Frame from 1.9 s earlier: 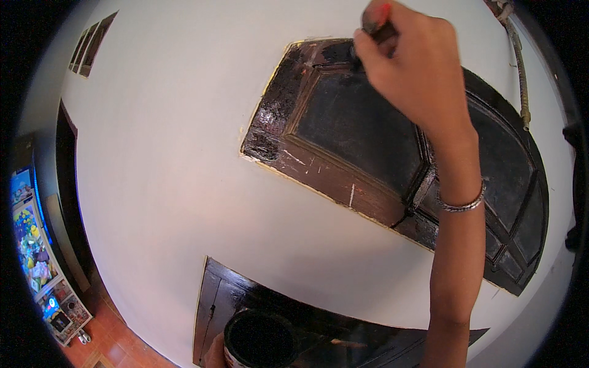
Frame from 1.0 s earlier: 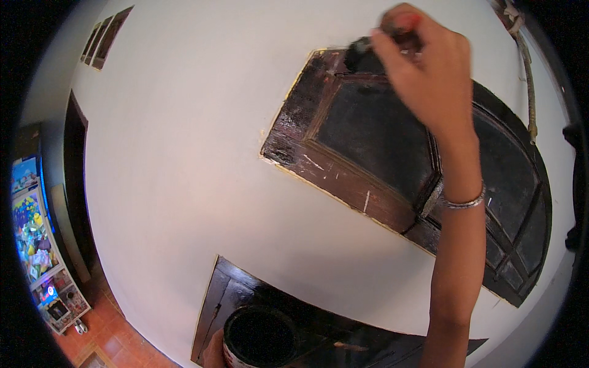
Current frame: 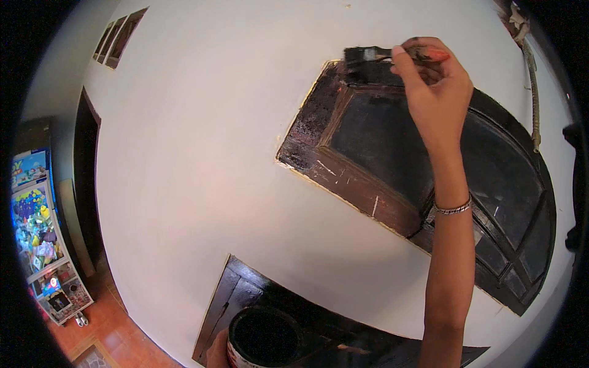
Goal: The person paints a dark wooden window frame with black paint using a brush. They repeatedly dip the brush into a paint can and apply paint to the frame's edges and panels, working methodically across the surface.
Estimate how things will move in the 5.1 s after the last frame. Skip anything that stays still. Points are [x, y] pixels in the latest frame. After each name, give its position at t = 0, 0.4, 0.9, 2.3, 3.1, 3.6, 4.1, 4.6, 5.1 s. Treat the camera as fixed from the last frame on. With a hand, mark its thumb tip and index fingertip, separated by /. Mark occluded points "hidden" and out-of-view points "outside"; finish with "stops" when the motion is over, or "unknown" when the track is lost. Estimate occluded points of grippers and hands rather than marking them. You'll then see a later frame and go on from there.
paintbrush with orange-tipped handle: [391, 55] [377, 64] [388, 55] [371, 49] [363, 42] [392, 40] [404, 41] [401, 41] [432, 55]
red and white can of black paint: [264, 342] [263, 339] [263, 339] [271, 338] [273, 340] [274, 341] [274, 340] [276, 341] [279, 342]
right hand: [397, 55]/[405, 57] [383, 58]/[389, 57] [388, 58]/[393, 53] [379, 51]/[380, 43] [361, 41]/[367, 34] [389, 39]/[389, 32] [406, 35]/[409, 31] [411, 38]/[415, 33] [436, 51]/[437, 45]

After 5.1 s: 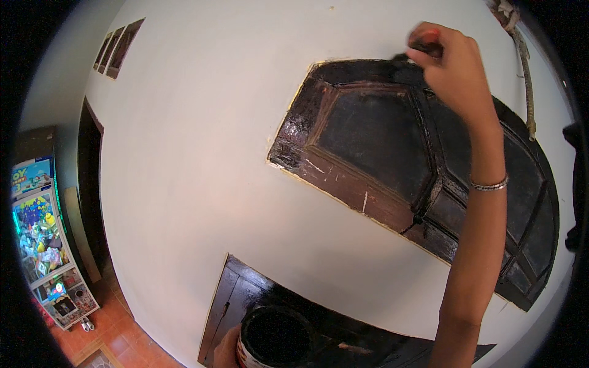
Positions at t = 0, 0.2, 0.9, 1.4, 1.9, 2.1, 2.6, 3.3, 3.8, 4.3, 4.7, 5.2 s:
paintbrush with orange-tipped handle: [414, 52] [427, 51] [353, 65] [383, 75] [431, 68] [361, 72] [357, 55] [364, 46] [342, 42] [339, 39] [344, 39] [346, 38]
right hand: [418, 47]/[419, 41] [429, 47]/[433, 44] [358, 66]/[368, 67] [394, 66]/[405, 68] [420, 63]/[430, 68] [362, 70]/[368, 67] [363, 53]/[368, 45] [358, 44]/[364, 37] [334, 38]/[347, 26] [340, 30]/[351, 27] [345, 21]/[358, 18] [339, 23]/[355, 22]

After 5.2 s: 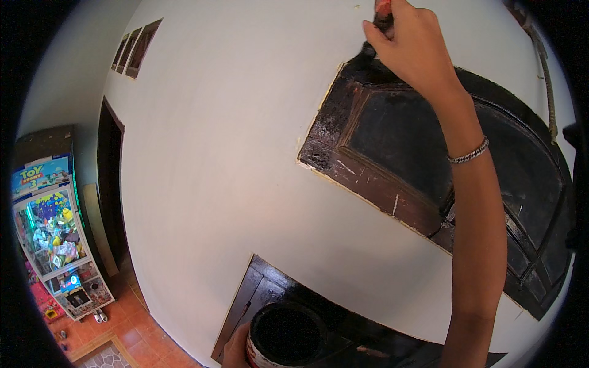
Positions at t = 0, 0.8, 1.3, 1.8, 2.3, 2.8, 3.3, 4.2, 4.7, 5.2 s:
paintbrush with orange-tipped handle: [375, 37] [411, 56] [502, 196] [339, 366] outside outside outside outside [368, 365] [374, 343]
red and white can of black paint: [286, 339] [286, 344] [288, 338] [297, 358] outside outside outside outside [328, 355] [315, 335]
left hand: outside/[265, 324] outside/[267, 328] outside/[273, 321] outside/[285, 334] outside/[306, 359] outside/[317, 360] outside/[311, 350] outside/[308, 344] outside/[306, 338] [316, 362]/[287, 314]
right hand: [367, 21]/[384, 21] [420, 42]/[437, 55] [500, 190]/[505, 180] outside/[348, 365] outside outside outside outside outside/[385, 362] [381, 346]/[391, 332]

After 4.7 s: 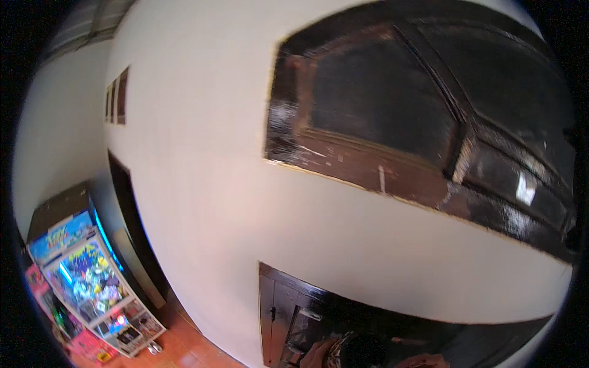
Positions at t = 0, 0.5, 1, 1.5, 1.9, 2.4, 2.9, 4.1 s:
paintbrush with orange-tipped handle: [387, 366] [381, 348] [384, 266] [364, 70] [348, 35] [347, 31] [347, 42] [334, 49]
red and white can of black paint: [357, 352] [333, 335] [311, 287] [269, 189] [242, 176] [264, 293] [277, 329] [289, 339]
left hand: outside/[331, 337] [338, 363]/[300, 317] [329, 337]/[272, 265] [302, 230]/[251, 168] [272, 207]/[229, 158] [288, 348]/[232, 268] outside/[260, 313] outside/[266, 323]
right hand: outside/[410, 360] [394, 348]/[395, 338] [404, 277]/[440, 222] [388, 34]/[394, 34] [361, 11]/[368, 12] [349, 14]/[363, 10] [348, 25]/[364, 20] [333, 46]/[351, 41]

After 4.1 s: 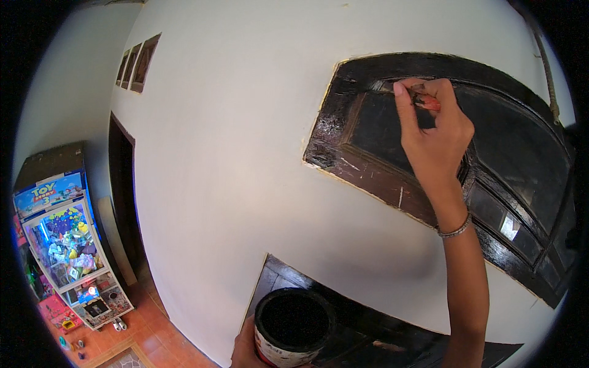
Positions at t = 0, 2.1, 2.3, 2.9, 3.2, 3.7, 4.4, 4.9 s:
paintbrush with orange-tipped handle: [398, 90] [404, 121] [397, 111] [379, 128] [382, 122] [395, 117] [396, 117] [399, 110]
left hand: [304, 364]/[271, 313] outside/[269, 326] [296, 367]/[262, 325] outside/[267, 321] outside/[264, 323] outside/[265, 322] outside/[270, 324] outside/[274, 324]
right hand: [397, 88]/[412, 90] [406, 122]/[422, 132] [392, 115]/[407, 121] [383, 116]/[399, 126] [388, 113]/[403, 126] [399, 108]/[416, 124] [401, 106]/[415, 120] [403, 106]/[417, 122]

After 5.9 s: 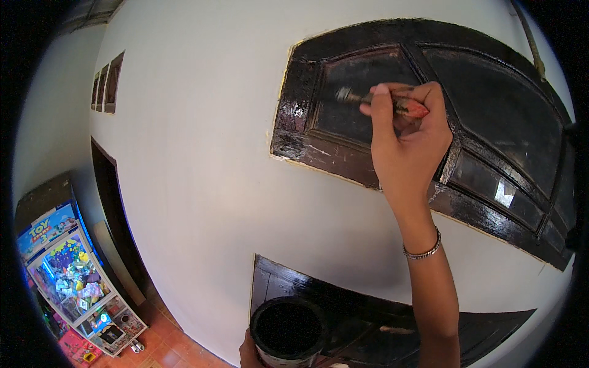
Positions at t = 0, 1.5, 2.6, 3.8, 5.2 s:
paintbrush with orange-tipped handle: [366, 99] [328, 133] [356, 106] [336, 139] outside
red and white can of black paint: [288, 335] [292, 334] [290, 333] [292, 332] [350, 362]
left hand: outside/[272, 324] [305, 366]/[264, 325] [302, 365]/[262, 325] [305, 364]/[264, 324] outside/[342, 341]
right hand: [368, 95]/[385, 105] [323, 120]/[345, 128] [360, 105]/[372, 107] [337, 119]/[350, 123] outside

